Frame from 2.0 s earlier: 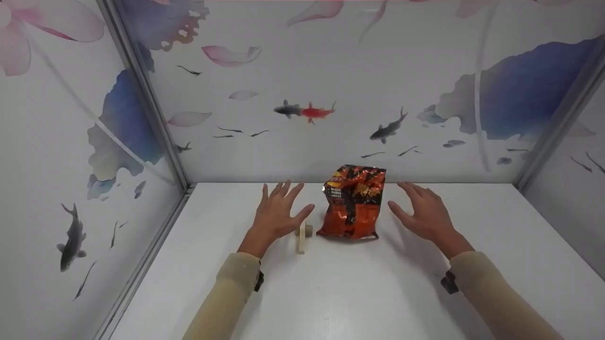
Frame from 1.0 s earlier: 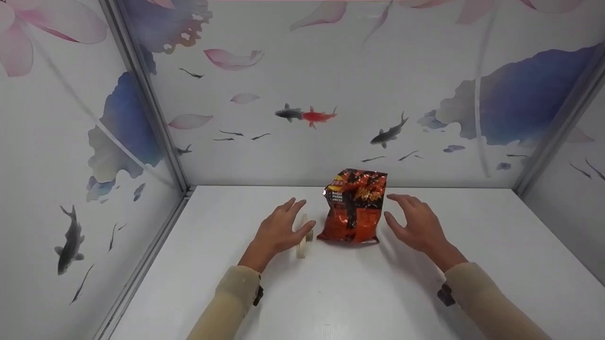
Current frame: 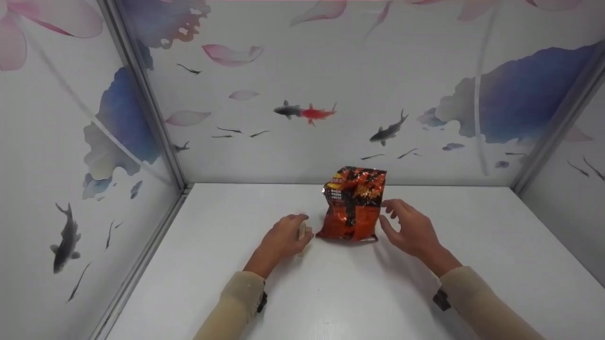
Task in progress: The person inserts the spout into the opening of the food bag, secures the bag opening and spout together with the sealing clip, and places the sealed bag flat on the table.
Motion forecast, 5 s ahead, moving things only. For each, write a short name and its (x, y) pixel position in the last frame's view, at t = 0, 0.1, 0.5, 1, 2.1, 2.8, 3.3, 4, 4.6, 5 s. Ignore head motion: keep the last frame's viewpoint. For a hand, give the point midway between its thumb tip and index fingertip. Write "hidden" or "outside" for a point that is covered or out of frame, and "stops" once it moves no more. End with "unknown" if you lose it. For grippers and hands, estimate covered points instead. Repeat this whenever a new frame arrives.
beige sealing clip: (302, 232) (302, 232) (302, 233) (302, 230) (303, 233) (319, 235) (329, 234) (340, 238) (345, 240) (351, 244)
small beige capped spout: (309, 230) (309, 230) (308, 232) (306, 232) (307, 231) (323, 232) (333, 231) (341, 234) (343, 236) (342, 239)
left hand: (315, 226) (314, 228) (313, 232) (311, 229) (307, 223) (323, 221) (327, 224) (342, 235) (347, 240) (351, 242)
right hand: (384, 213) (383, 215) (381, 220) (381, 221) (381, 223) (376, 231) (370, 239) (362, 249) stops

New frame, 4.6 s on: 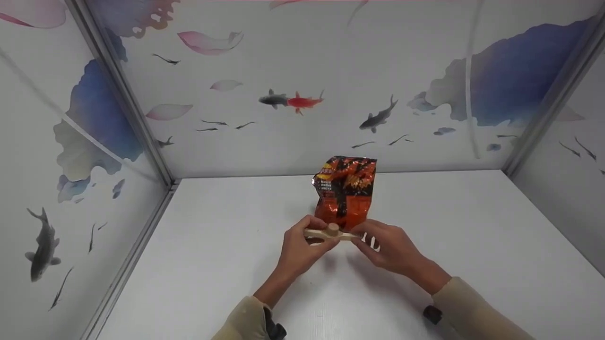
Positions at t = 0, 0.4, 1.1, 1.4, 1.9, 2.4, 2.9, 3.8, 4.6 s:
beige sealing clip: (332, 235) (338, 239) (340, 241) (342, 241) (340, 240) (340, 240) (340, 242) (335, 249) (335, 257)
small beige capped spout: (333, 229) (332, 232) (332, 233) (332, 232) (331, 232) (329, 231) (329, 231) (324, 225) (320, 224)
right hand: (355, 241) (354, 243) (353, 244) (353, 244) (353, 243) (355, 243) (355, 253) (358, 258) (360, 264)

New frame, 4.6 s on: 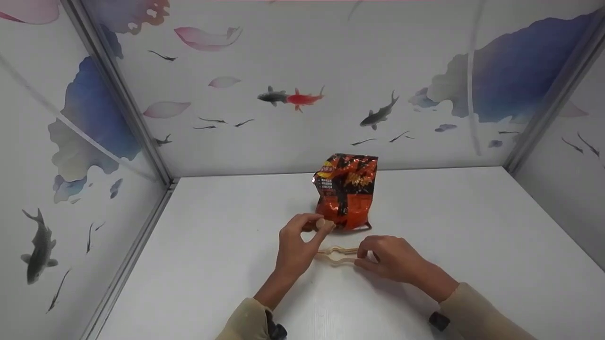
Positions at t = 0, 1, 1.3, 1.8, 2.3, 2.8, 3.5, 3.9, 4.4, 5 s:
small beige capped spout: (321, 223) (320, 222) (321, 220) (318, 213) (314, 201) (313, 195) (312, 192) (311, 187) (311, 185) (321, 186)
left hand: (332, 221) (330, 218) (328, 215) (322, 207) (319, 197) (318, 191) (314, 187) (309, 183) (311, 181) (321, 181)
right hand: (362, 263) (362, 267) (360, 253) (363, 223) (366, 193) (367, 166) (368, 166) (366, 171) stops

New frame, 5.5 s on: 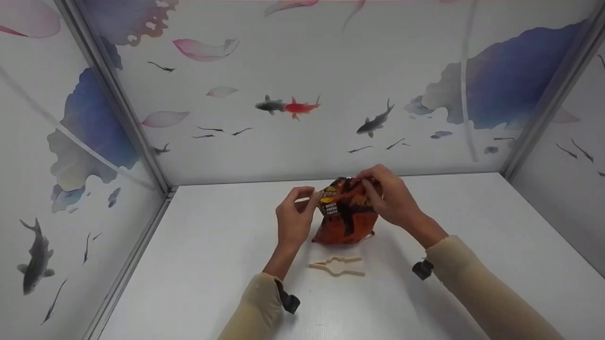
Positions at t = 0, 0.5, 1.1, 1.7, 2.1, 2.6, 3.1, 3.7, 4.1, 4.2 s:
left hand: (322, 192) (323, 191) (324, 189) (324, 189) (314, 193) (318, 224) (327, 259) (328, 267) stops
right hand: (363, 182) (338, 187) (334, 194) stops

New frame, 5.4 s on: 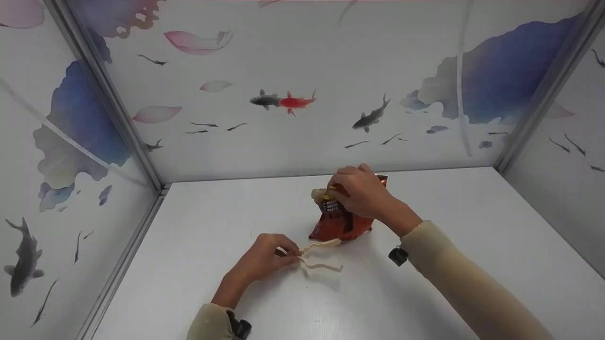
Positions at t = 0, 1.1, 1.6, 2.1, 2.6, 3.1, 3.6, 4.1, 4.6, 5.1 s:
beige sealing clip: (314, 258) (302, 234) (304, 221) (308, 215) (312, 210) (315, 209) (318, 209) (321, 207) stops
left hand: (305, 257) (291, 240) (293, 229) (299, 223) (304, 218) (308, 216) (314, 214) (316, 211) stops

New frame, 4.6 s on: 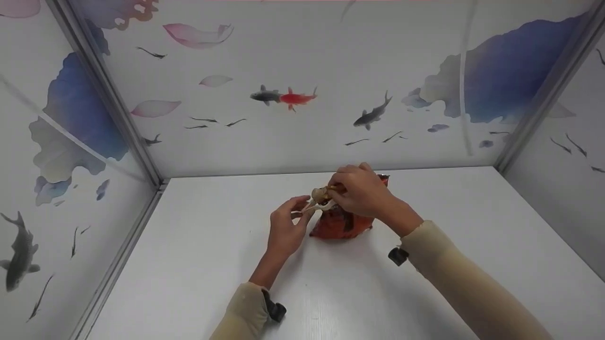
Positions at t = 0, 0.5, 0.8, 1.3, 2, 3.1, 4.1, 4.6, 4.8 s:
left hand: (317, 204) (320, 206) (320, 204) (319, 199) (321, 198) (328, 198) stops

